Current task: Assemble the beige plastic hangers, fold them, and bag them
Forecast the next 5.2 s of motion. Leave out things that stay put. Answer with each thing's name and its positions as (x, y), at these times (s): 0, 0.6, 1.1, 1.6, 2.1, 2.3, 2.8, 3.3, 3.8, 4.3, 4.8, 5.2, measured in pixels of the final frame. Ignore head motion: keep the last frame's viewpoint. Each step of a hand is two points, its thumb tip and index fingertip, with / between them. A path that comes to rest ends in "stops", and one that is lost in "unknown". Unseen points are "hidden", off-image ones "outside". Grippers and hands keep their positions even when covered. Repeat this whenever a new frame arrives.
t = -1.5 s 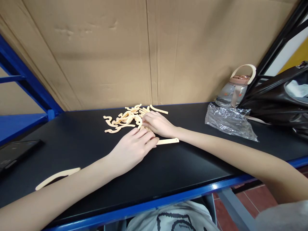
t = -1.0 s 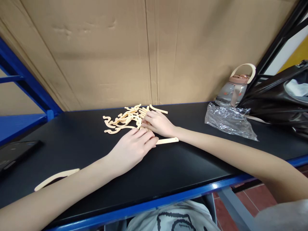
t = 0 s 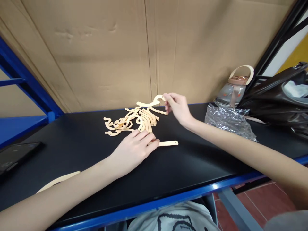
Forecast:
beige plastic folding hanger: (165, 144) (165, 144) (162, 142) (161, 141) (160, 139) (158, 136) (154, 132) (152, 135) (114, 139) (123, 133) (119, 142) (119, 142)
beige notched hanger end piece: (152, 103) (179, 103) (170, 122) (165, 121) (168, 127) (167, 127) (166, 125) (165, 129) (166, 128) (162, 134) (162, 131) (160, 130)
left hand: (151, 143)/(156, 142) (151, 142)/(155, 142) (152, 142)/(154, 141) (151, 142)/(154, 141) (153, 141)/(154, 139) (151, 138)/(151, 136) (146, 134)/(148, 133) (148, 135)/(148, 136) (147, 136)/(146, 139) (152, 139)/(152, 142) (151, 137)/(150, 139) (151, 137)/(149, 139)
right hand: (163, 93)/(164, 102) (175, 105)/(176, 106) (165, 125)/(168, 128) (169, 122)/(162, 125) (166, 128)/(171, 136) (165, 129)/(173, 136) (170, 127)/(168, 134) (166, 130)/(168, 136) (166, 129)/(167, 136) (161, 136)/(161, 141) (165, 133)/(160, 131) (167, 133)/(165, 134)

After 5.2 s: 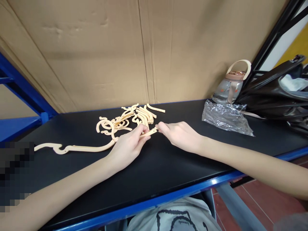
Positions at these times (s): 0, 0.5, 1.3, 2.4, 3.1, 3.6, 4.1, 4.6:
beige notched hanger end piece: (157, 128) (157, 132) (160, 135) (156, 133) hidden hidden (156, 141) (157, 138)
left hand: (148, 136)/(146, 137) (149, 137)/(147, 140) (149, 140)/(149, 140) (148, 137)/(148, 138) (149, 139)/(151, 140) (150, 140)/(148, 145) (148, 142)/(145, 146) (153, 141)/(148, 143)
right hand: (164, 131)/(162, 132) (166, 134)/(163, 137) (159, 138)/(160, 138) (161, 137)/(159, 137) (163, 138)/(157, 140) (162, 139)/(157, 141) (159, 143)/(157, 142) (157, 140)/(158, 139)

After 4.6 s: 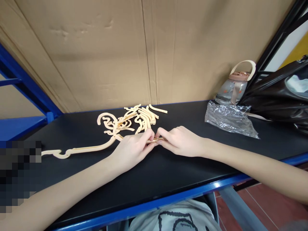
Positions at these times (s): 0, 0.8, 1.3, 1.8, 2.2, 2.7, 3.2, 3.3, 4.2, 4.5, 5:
beige plastic folding hanger: (114, 137) (113, 135) (111, 133) (133, 110) (149, 99) (157, 114) (159, 114) (159, 118) (170, 107) (182, 103) (185, 109)
beige notched hanger end piece: (159, 139) (164, 136) (165, 134) (182, 111) (190, 102) (186, 113) (182, 126) hidden hidden hidden (213, 130)
left hand: (155, 142)/(150, 144) (153, 137)/(152, 136) (150, 135)/(150, 133) (133, 118)/(129, 97) (129, 117)/(127, 117) (136, 123)/(134, 121) (127, 117)/(129, 117) (125, 116)/(128, 118) (133, 119)/(131, 107) (138, 124)/(134, 113) (139, 128)/(136, 118)
right hand: (159, 141)/(160, 140) (165, 139)/(169, 139) (164, 137)/(166, 135) (173, 116)/(182, 113) (182, 104)/(188, 104) (173, 119)/(175, 119) (175, 122)/(167, 110) (175, 128)/(161, 114) (177, 119)/(174, 115) (184, 111)/(182, 108) (187, 115)/(187, 114)

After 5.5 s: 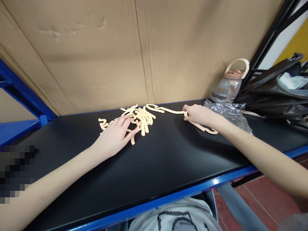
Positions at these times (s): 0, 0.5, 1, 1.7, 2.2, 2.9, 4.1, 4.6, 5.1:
beige plastic folding hanger: (184, 113) (169, 122) (174, 117) (184, 114) (184, 114) (184, 115) (164, 111) (166, 114) (163, 118)
beige notched hanger end piece: (213, 132) hidden hidden (204, 125) (204, 125) (211, 134) hidden hidden (230, 134)
clear plastic bag: (229, 115) (216, 106) (207, 105) (211, 101) (212, 108) stops
left hand: (138, 130)/(135, 122) (139, 130)/(137, 122) (142, 135)/(141, 122) (141, 133)/(142, 125) (141, 133)/(141, 126) (141, 133)/(141, 125) (106, 109)/(116, 112) (118, 109)/(121, 117) (135, 119)/(134, 127)
right hand: (187, 118)/(185, 114) (179, 121)/(172, 125) (179, 119)/(173, 114) (189, 109)/(187, 103) (204, 121)/(204, 122) (188, 123)/(184, 117) (171, 121)/(165, 109) (169, 121)/(163, 111) (166, 125)/(162, 113)

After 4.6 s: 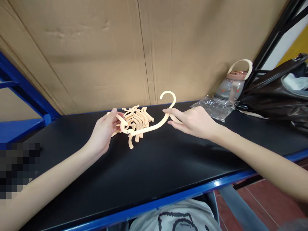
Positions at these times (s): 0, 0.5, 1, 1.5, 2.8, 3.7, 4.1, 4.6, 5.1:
beige plastic folding hanger: (168, 114) (165, 118) (175, 105) (186, 95) (167, 101) (153, 110) (152, 110) (151, 112) (150, 112)
beige notched hanger end piece: hidden (233, 135) (213, 137) (214, 127) (200, 120) (183, 116) stops
pile of beige hanger parts: (135, 122) (135, 122) (135, 122) (135, 122) (147, 142) (145, 146) stops
left hand: (120, 109)/(123, 116) (138, 119)/(136, 127) (125, 112)/(128, 113) (126, 119)/(126, 112) (151, 127)/(156, 124) (126, 118)/(126, 119) (128, 119)/(126, 120) (127, 116)/(126, 119) (147, 131)/(145, 130)
right hand: (171, 121)/(165, 111) (168, 126)/(164, 113) (176, 109)/(174, 105) (187, 100)/(185, 94) (168, 103)/(167, 101) (181, 116)/(181, 113) (185, 113)/(185, 112) (185, 113)/(185, 112) (166, 126)/(164, 127)

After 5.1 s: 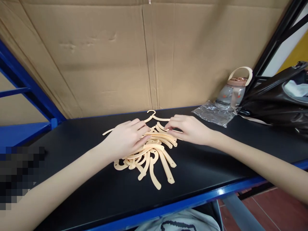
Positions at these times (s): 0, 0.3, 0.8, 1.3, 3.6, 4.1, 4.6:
beige hanger hook piece: hidden hidden hidden hidden (138, 145) (136, 140) (141, 126)
left hand: (150, 136)/(147, 135) (150, 138)/(147, 140) (137, 160)/(132, 157) (136, 152)/(128, 155) (138, 130)/(133, 140) (137, 125)/(133, 133) (137, 126)/(135, 129)
right hand: (168, 131)/(166, 132) (158, 151)/(157, 145) (156, 165)/(158, 164) (161, 156)/(154, 149) unknown

